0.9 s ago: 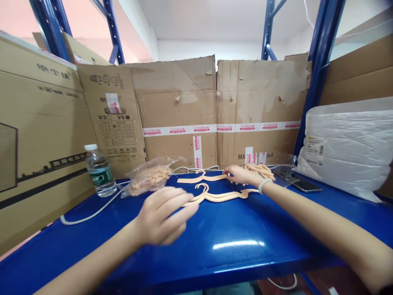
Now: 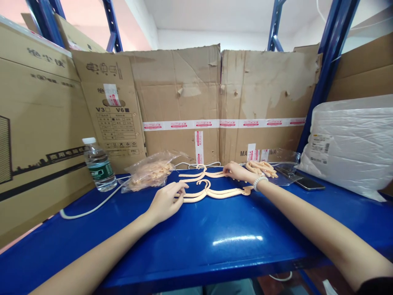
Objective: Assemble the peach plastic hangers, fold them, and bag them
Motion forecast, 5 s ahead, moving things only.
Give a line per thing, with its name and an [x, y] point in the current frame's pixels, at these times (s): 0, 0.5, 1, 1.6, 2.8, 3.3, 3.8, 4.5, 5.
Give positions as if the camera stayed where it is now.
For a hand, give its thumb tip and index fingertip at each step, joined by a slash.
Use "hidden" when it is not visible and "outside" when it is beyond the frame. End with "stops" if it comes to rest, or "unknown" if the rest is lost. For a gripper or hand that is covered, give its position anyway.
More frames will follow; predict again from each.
curved peach hanger end piece: hidden hidden hidden [250, 175] [241, 173] [239, 174] [239, 175] [241, 171] [244, 168]
left hand: [179, 194]/[188, 190] [183, 188]/[187, 174] [186, 191]/[185, 197] [185, 192]/[185, 199] [185, 190]/[185, 196] [185, 190]/[186, 194] [185, 191]/[186, 194] [185, 191]/[188, 196] [184, 189]/[185, 190]
right hand: [226, 175]/[225, 176] [235, 176]/[235, 177] [241, 171]/[240, 173] [248, 181]/[244, 181] [235, 185]/[231, 178] [234, 183]/[238, 183] [233, 185]/[237, 183] [229, 186]/[238, 183] [241, 168]/[238, 168]

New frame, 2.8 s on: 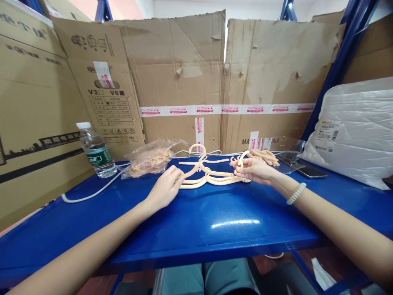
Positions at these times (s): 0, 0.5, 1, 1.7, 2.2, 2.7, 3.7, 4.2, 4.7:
peach plastic hanger: [200, 164] [200, 164] [201, 165] [202, 163] [196, 160] [206, 178] stops
curved peach hanger end piece: [242, 159] [240, 161] [239, 162] [242, 158] [245, 154] [250, 178] [251, 178] [251, 178] [254, 177]
left hand: [184, 175]/[184, 181] [184, 175]/[185, 179] [184, 176]/[185, 180] [184, 176]/[187, 182] [183, 175]/[184, 175] [182, 188]/[183, 189] [182, 186]/[183, 190] [180, 186]/[182, 188] [180, 186]/[180, 188]
right hand: [235, 171]/[232, 164] [234, 169]/[238, 169] [233, 171]/[237, 169] [229, 172]/[238, 170] [242, 154]/[240, 154] [253, 178]/[252, 176] [252, 181]/[256, 179] [252, 179]/[254, 177] [249, 169]/[252, 170]

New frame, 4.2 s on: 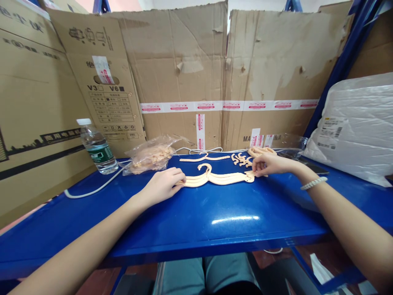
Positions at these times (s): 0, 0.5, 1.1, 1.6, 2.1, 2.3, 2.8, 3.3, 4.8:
left hand: [181, 182]/[183, 185] [181, 182]/[181, 184] [180, 181]/[181, 182] [179, 179]/[180, 180] [178, 178]/[180, 180] [178, 178]/[179, 180] [178, 178]/[180, 180] [178, 179]/[180, 181] [180, 175]/[184, 173]
right hand: [253, 176]/[255, 174] [250, 166]/[253, 167] [252, 160]/[255, 163] [252, 158]/[256, 162] [255, 158]/[255, 160] [259, 158]/[255, 161] [260, 159]/[255, 162] [257, 159]/[253, 162] [243, 162]/[237, 163]

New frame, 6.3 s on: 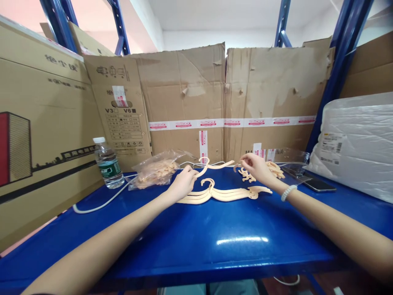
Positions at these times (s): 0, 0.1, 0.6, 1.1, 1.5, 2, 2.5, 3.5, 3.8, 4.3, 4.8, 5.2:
peach plastic hanger: [207, 166] [207, 166] [211, 181] [213, 189] [212, 190] [212, 189] [212, 187] [211, 185] [212, 199] [212, 196] [216, 194] [216, 194]
curved peach hanger end piece: [244, 163] [248, 160] [250, 157] [253, 175] [252, 174] [252, 174] [253, 170] [262, 179] [261, 195] [260, 196] [262, 195] [264, 194]
left hand: [195, 176]/[199, 176] [194, 180]/[200, 178] [192, 196]/[199, 195] [190, 197]/[195, 198] [191, 197]/[196, 197] [191, 196]/[198, 197] [192, 197]/[198, 197] [191, 196]/[193, 198] [192, 208]/[193, 211] [190, 203]/[193, 206] [195, 206]/[200, 198] [200, 203]/[202, 190]
right hand: [242, 161]/[241, 163] [245, 160]/[244, 161] [245, 173]/[248, 172] [244, 187]/[245, 185] [243, 186]/[244, 187] [240, 188]/[246, 187] [239, 186]/[246, 184] [261, 179]/[258, 177] [261, 197]/[260, 194] [260, 198]/[262, 195] [241, 192]/[232, 183] [233, 190]/[226, 183]

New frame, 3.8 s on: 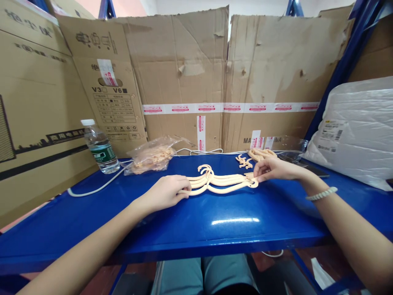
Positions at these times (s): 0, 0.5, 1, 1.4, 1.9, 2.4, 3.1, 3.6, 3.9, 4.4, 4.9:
bunch of small peach clips: [244, 161] [244, 161] [244, 161] [244, 161] [242, 161] [225, 157] [221, 150] stops
left hand: [187, 192]/[189, 194] [186, 187]/[189, 190] [191, 190]/[196, 183] [196, 187]/[198, 175] [195, 188]/[198, 176] [195, 188]/[198, 176] [197, 178]/[198, 168] [195, 184]/[208, 172] [193, 197]/[209, 191] stops
right hand: [256, 182]/[256, 180] [254, 183]/[257, 181] [237, 177]/[229, 169] [229, 176]/[222, 169] [248, 161]/[232, 159] [229, 157]/[228, 158] [225, 174]/[222, 163] [226, 176]/[218, 162] [224, 184]/[217, 185] stops

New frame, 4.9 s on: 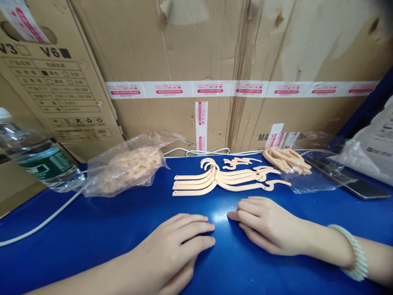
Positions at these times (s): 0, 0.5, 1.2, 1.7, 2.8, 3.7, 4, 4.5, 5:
peach plastic hanger: [217, 182] [217, 182] [217, 182] [217, 182] [214, 173] [242, 186] [244, 185] [245, 187] [240, 198]
curved peach hanger end piece: [274, 183] [274, 183] [274, 183] [274, 183] [274, 183] [271, 166] [279, 165] [283, 169] [286, 188]
curved peach hanger end piece: hidden hidden [242, 151] [176, 218] [155, 197] [149, 200] [149, 203] stops
left hand: [191, 257]/[220, 246] [192, 241]/[213, 239] [191, 244]/[212, 242] [206, 225]/[207, 220] [180, 198]/[176, 204] [172, 206]/[163, 212] [173, 211]/[165, 214] [173, 214]/[169, 217] [177, 214]/[162, 218]
right hand: [241, 226]/[228, 222] [244, 157]/[239, 157] [240, 151]/[236, 154] [206, 218]/[213, 212] [228, 182]/[228, 179] [251, 195]/[243, 193] [253, 195]/[247, 194] [254, 197]/[248, 197] [253, 206]/[242, 207]

